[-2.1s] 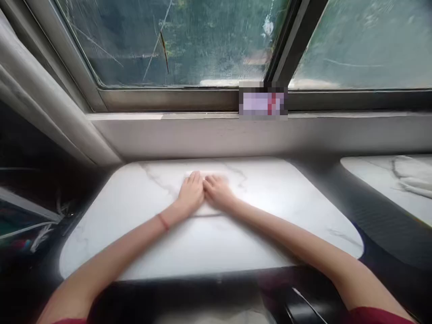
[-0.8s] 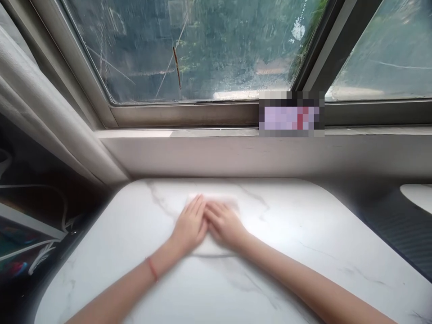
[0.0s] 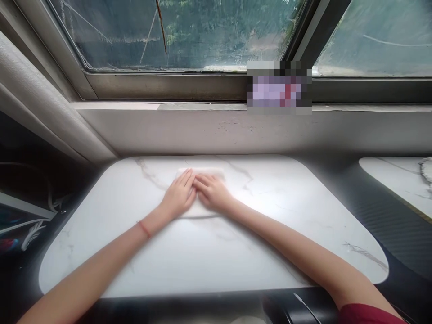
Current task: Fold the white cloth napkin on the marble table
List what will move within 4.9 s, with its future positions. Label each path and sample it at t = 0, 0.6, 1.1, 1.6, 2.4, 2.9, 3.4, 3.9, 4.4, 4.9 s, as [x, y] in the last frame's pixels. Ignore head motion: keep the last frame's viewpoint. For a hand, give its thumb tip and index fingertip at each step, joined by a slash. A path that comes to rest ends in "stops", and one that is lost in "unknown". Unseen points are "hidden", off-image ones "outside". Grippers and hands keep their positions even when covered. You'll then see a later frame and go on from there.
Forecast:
white cloth napkin: [200, 192] [200, 192] [200, 193] [201, 192] [199, 198] [151, 244] [121, 204] [144, 173] [148, 177] [192, 231]
right hand: [199, 191]/[190, 184] [198, 191]/[190, 184] [199, 191]/[190, 184] [198, 191]/[190, 184] [195, 199]/[187, 185] [140, 246]/[134, 223] [111, 206]/[107, 191] [138, 172]/[133, 165] [145, 181]/[140, 171] [190, 245]/[176, 219]

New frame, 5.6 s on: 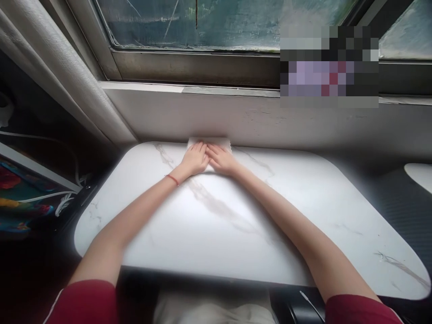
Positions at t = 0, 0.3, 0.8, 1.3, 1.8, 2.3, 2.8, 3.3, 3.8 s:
white cloth napkin: [209, 155] [216, 159] [264, 228] [268, 168] [270, 160] [293, 181] [360, 226] [320, 172] [310, 168]
left hand: [206, 156]/[206, 145] [216, 164]/[214, 150] [258, 244]/[262, 209] [269, 176]/[265, 157] [271, 164]/[268, 150] [294, 189]/[292, 170] [365, 238]/[368, 210] [325, 177]/[320, 161] [309, 172]/[305, 159]
right hand: [208, 158]/[203, 149] [219, 170]/[213, 157] [266, 236]/[257, 222] [267, 173]/[261, 161] [272, 165]/[266, 153] [297, 190]/[288, 173] [367, 240]/[359, 214] [325, 179]/[318, 164] [312, 175]/[304, 162]

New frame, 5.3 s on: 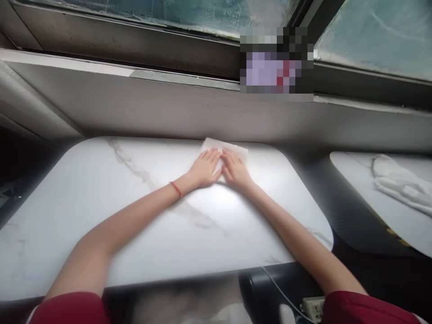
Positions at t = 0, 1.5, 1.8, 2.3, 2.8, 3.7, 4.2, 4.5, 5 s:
white cloth napkin: [223, 161] [257, 224] [254, 226] [253, 223] [219, 160] [201, 244] [176, 175] [166, 162] [150, 171]
left hand: [221, 171]/[219, 155] [262, 246]/[259, 217] [259, 240]/[259, 211] [256, 238]/[256, 206] [214, 160]/[215, 148] [194, 249]/[194, 219] [171, 180]/[169, 163] [160, 166]/[158, 152] [143, 176]/[143, 163]
right hand: [223, 167]/[219, 157] [262, 236]/[257, 213] [259, 237]/[256, 214] [257, 235]/[252, 210] [218, 163]/[214, 151] [196, 256]/[190, 224] [172, 182]/[169, 165] [162, 166]/[158, 153] [147, 180]/[144, 165]

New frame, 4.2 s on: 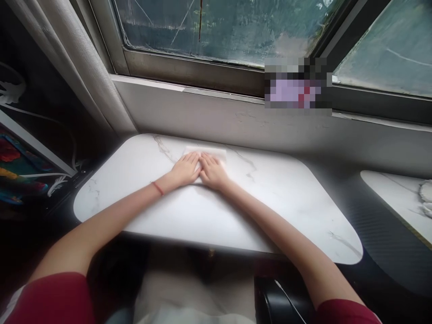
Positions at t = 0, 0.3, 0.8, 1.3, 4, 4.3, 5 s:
white cloth napkin: [204, 166] [196, 155] [183, 160] [148, 201] [218, 150] stops
left hand: [200, 167]/[199, 155] [191, 156]/[190, 146] [178, 162]/[178, 153] [138, 212]/[137, 189] unknown
right hand: [200, 170]/[198, 157] [193, 157]/[190, 147] [180, 165]/[179, 154] [140, 217]/[136, 193] [209, 159]/[207, 145] [210, 161]/[211, 147] [214, 161]/[212, 148]

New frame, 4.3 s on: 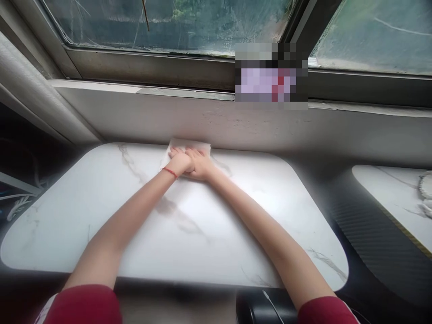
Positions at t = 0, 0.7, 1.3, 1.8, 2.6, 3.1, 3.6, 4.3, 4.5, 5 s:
white cloth napkin: [189, 157] [188, 158] [214, 204] [268, 217] [275, 169] [290, 222] [236, 162] [229, 189] [233, 220] [225, 222]
left hand: [190, 172]/[185, 148] [189, 166]/[182, 149] [207, 219]/[212, 191] [265, 221]/[268, 203] [272, 174]/[269, 161] [285, 231]/[281, 208] [231, 164]/[232, 158] [227, 198]/[225, 183] [230, 236]/[227, 214] [222, 236]/[217, 219]
right hand: [180, 171]/[182, 154] [184, 171]/[183, 156] [208, 222]/[210, 198] [269, 222]/[265, 202] [276, 174]/[271, 162] [289, 228]/[282, 205] [236, 166]/[235, 156] [231, 194]/[228, 179] [235, 235]/[230, 211] [226, 222]/[221, 210]

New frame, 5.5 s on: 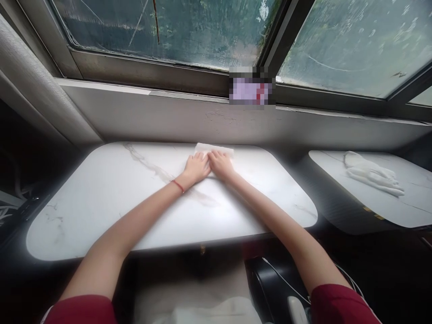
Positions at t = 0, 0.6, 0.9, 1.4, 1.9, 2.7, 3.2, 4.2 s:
white cloth napkin: [213, 160] [207, 162] [203, 200] [173, 182] [153, 157] [127, 177] [89, 197] [165, 217]
left hand: [210, 166]/[207, 157] [202, 164]/[199, 160] [191, 193]/[194, 194] [163, 178]/[164, 172] [145, 163]/[144, 155] unknown
right hand: [210, 160]/[209, 158] [205, 163]/[203, 160] [198, 199]/[196, 191] [168, 183]/[166, 173] [148, 156]/[146, 153] [124, 177]/[117, 178] [88, 211]/[79, 193] [162, 229]/[153, 207]

